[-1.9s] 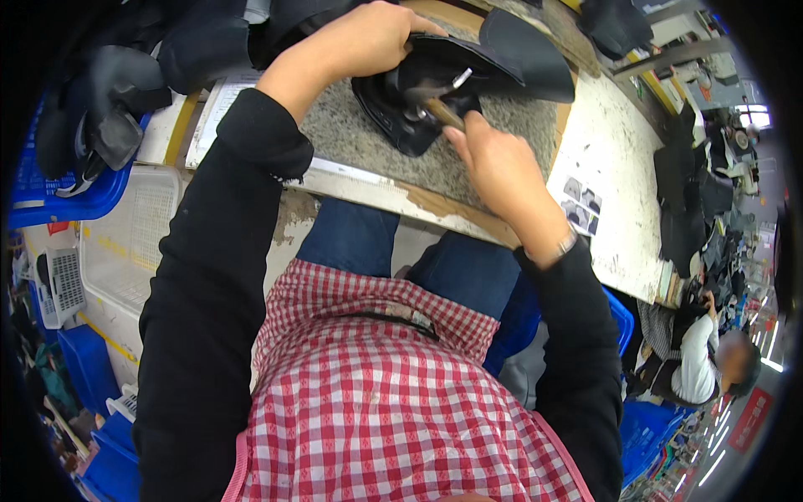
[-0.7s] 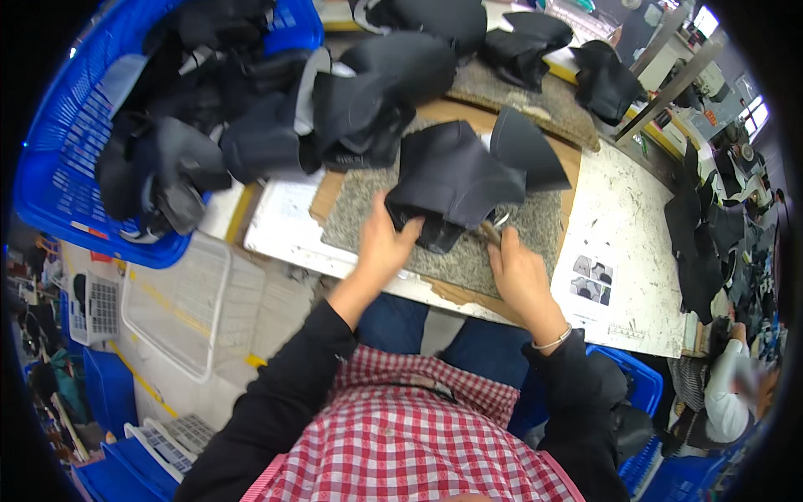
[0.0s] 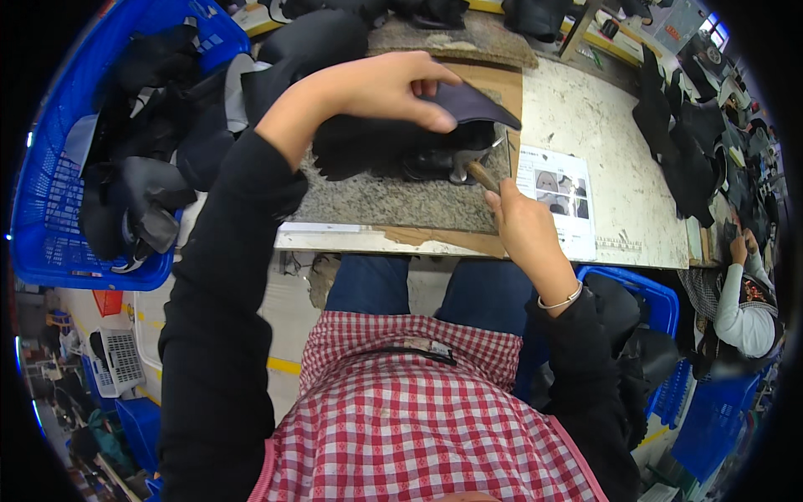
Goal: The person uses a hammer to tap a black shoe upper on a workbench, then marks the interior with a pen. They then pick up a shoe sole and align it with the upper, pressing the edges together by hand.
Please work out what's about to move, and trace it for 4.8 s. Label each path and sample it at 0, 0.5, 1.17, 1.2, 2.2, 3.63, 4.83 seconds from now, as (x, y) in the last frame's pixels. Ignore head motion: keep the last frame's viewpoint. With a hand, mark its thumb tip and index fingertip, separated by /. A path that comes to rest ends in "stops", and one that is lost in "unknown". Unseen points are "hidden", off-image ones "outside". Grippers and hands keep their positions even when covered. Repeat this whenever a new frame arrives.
hammer with wooden handle: (482, 176) (488, 186) (482, 159) (482, 155) (483, 159) (466, 166) (481, 163)
black shoe upper: (420, 129) (456, 130) (413, 149) (413, 147) (404, 141) hidden hidden
black shoe upper: (299, 56) (299, 56) (299, 56) (299, 56) (299, 56) (417, 157) (397, 96)
left hand: (438, 126)/(457, 78) (418, 162)/(455, 124) (400, 155)/(399, 113) (400, 154)/(398, 113) (396, 156)/(388, 116) (402, 127)/(414, 110) outside
right hand: (487, 194)/(504, 198) (489, 203)/(506, 210) (489, 172)/(509, 177) (488, 173)/(509, 177) (471, 192)/(488, 187) (463, 194)/(484, 198) (485, 213)/(504, 209)

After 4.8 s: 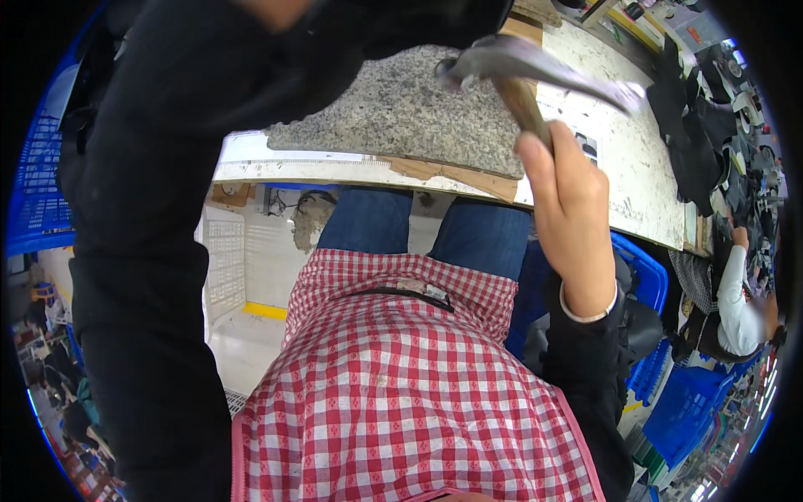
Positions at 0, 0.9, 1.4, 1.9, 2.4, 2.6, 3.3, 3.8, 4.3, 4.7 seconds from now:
hammer with wooden handle: (519, 98) (487, 125) (475, 123) (468, 125) (502, 110) (496, 126) (471, 176) (491, 186) (472, 203) (468, 137)
black shoe upper: (433, 19) (414, 106) (409, 111) (407, 108) (414, 105) (420, 107) (412, 78) outside outside outside
black shoe upper: (209, 72) (209, 72) (209, 72) (209, 72) (209, 72) (209, 72) (209, 72) (209, 72) (249, 22) (414, 76)
left hand: outside (407, 104)/(424, 50) (406, 108)/(420, 51) (407, 107)/(414, 50) (413, 102)/(414, 45) (414, 100)/(415, 42) (383, 115)/(407, 54) outside (247, 45)/(250, 23) (366, 167)/(379, 159)
right hand: (520, 149)/(536, 149) (487, 144)/(507, 149) (478, 146)/(500, 149) (460, 153)/(481, 152) (499, 132)/(520, 138) (494, 139)/(514, 146) (465, 194)/(475, 176) (483, 206)/(494, 201) (461, 228)/(472, 210) (470, 154)/(489, 159)

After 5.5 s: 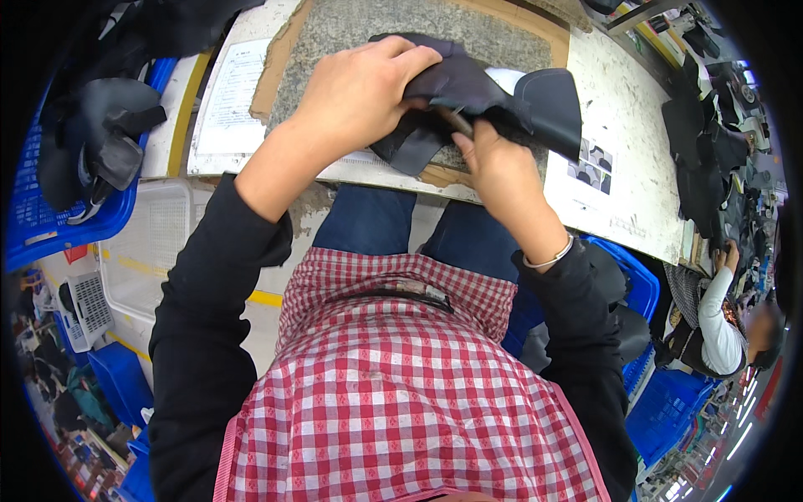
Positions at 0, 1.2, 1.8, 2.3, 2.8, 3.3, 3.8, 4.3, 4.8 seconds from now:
hammer with wooden handle: (457, 122) (460, 144) (548, 99) (498, 140) (535, 116) (516, 135) (492, 131) (487, 200) (561, 167)
black shoe upper: (470, 98) (479, 84) (438, 23) (445, 82) (432, 98) (432, 107) (428, 109) (429, 66) outside
left hand: (409, 89)/(431, 54) (396, 75)/(402, 34) outside (433, 50)/(467, 10) (416, 101)/(440, 40) (426, 99)/(435, 35) (429, 107)/(426, 39) (390, 80)/(400, 1) outside
right hand: (456, 138)/(479, 141) (460, 167)/(485, 157) (536, 151)/(547, 153) (496, 161)/(513, 169) (529, 141)/(541, 151) (515, 146)/(535, 152) (490, 154)/(510, 156) (476, 217)/(489, 201) (555, 188)/(561, 186)

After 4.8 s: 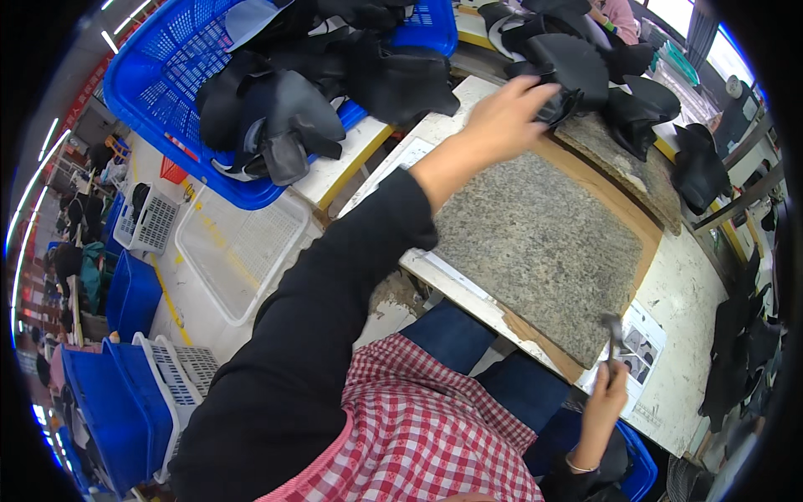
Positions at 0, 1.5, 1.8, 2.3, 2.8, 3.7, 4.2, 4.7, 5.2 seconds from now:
hammer with wooden handle: (614, 351) (656, 351) stops
black pen: hidden (617, 297) (647, 332) (579, 294) (579, 289) (597, 306) (593, 308) (596, 304) (589, 311)
black shoe upper: (395, 82) (581, 208) (568, 193) (539, 202) (542, 202) (571, 199) (662, 245) stops
black shoe upper: (276, 123) (276, 123) (276, 123) (276, 123) (276, 123) (276, 123) (282, 118) (391, 83) (538, 208)
left hand: (536, 122)/(542, 82) (552, 258)/(571, 228) (572, 254)/(585, 230) (546, 245)/(546, 230) (552, 246)/(553, 231) (572, 150)/(569, 146) (315, 81)/(290, 66) (382, 72)/(384, 62) (520, 263)/(541, 230)
right hand: (602, 367)/(608, 367) (607, 295)/(609, 314) (643, 318)/(634, 318) (554, 268)/(561, 278) (554, 266)/(560, 278) (570, 280)/(575, 296) (565, 283)/(572, 298) (573, 276)/(576, 292) (564, 281)/(567, 286)

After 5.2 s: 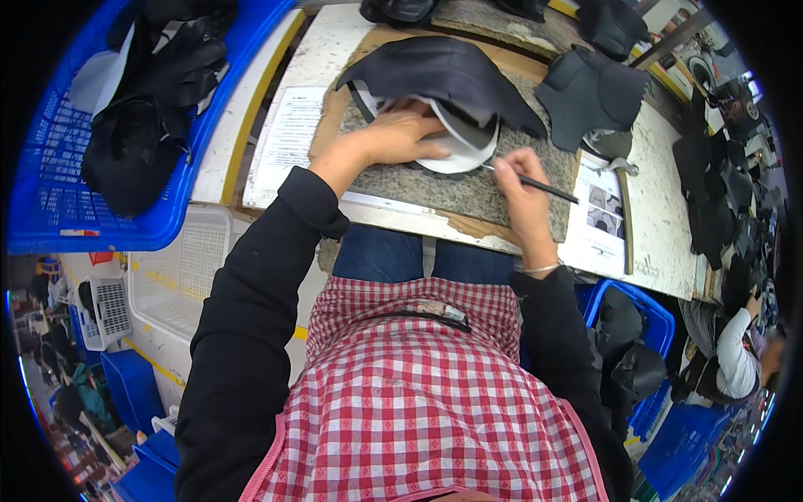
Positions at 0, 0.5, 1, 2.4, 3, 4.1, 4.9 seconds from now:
black pen: (537, 184) (511, 164) (537, 170) (532, 170) (532, 168) (525, 146) (441, 144)
black shoe upper: (439, 100) (435, 102) (452, 96) (601, 173) stops
black shoe upper: (136, 151) (136, 151) (136, 151) (206, 91) (371, 69) (362, 81) (355, 90)
black shoe upper: hidden hidden hidden (233, 136) (267, 107) (267, 107) (266, 96)
left hand: (441, 162)/(451, 120) (443, 160)/(464, 114) (426, 115)/(448, 78) (210, 53)/(197, 42) (403, 144)/(417, 122) (411, 155)/(424, 131) (248, 95)/(232, 83)
right hand: (496, 163)/(503, 167) (467, 153)/(481, 161) (490, 152)/(500, 167) (487, 155)/(500, 170) (490, 148)/(497, 159) (499, 105)/(490, 107) (408, 104)/(421, 98)

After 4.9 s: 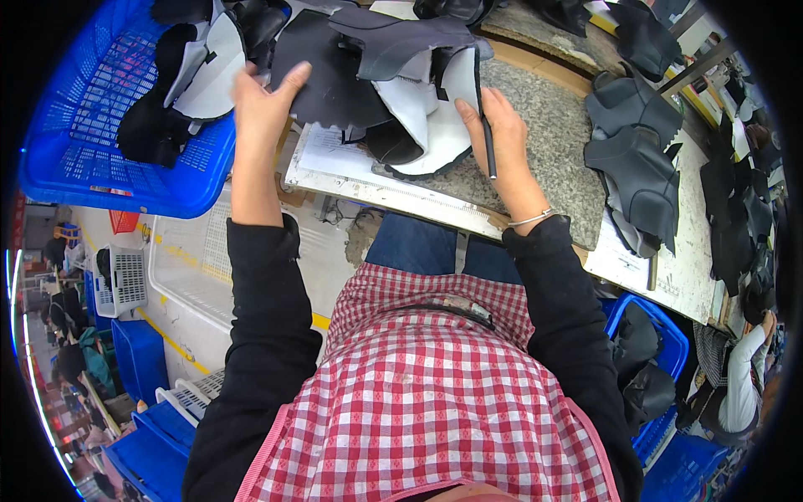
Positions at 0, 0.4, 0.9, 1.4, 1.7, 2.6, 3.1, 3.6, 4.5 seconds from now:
black pen: (488, 143) (567, 170) (649, 211) (562, 200) (545, 182) (607, 232) (596, 243) (566, 213) (522, 161)
black shoe upper: (414, 82) (639, 52) (611, 37) stops
black shoe upper: (324, 78) (281, 97) (401, 89) (503, 102) (500, 105) (603, 125) (590, 136) stops
black shoe upper: (213, 65) (213, 65) (213, 65) (213, 65) (213, 65) (213, 65) (215, 68) (388, 56) (435, 100)
left hand: (305, 74)/(287, 62) (222, 92)/(222, 82) (442, 33)/(452, 19) (492, 147)/(498, 130) (500, 140)/(500, 125) (599, 177)/(600, 164) (207, 108)/(190, 126) (420, 85)/(419, 74) (455, 145)/(471, 123)
right hand: (460, 102)/(472, 98) (688, 72)/(690, 71) (651, 160)/(629, 140) (521, 174)/(529, 183) (505, 159)/(518, 171) (577, 186)/(582, 198) (572, 209)/(573, 223) (536, 181)/(539, 189) (481, 148)/(497, 158)

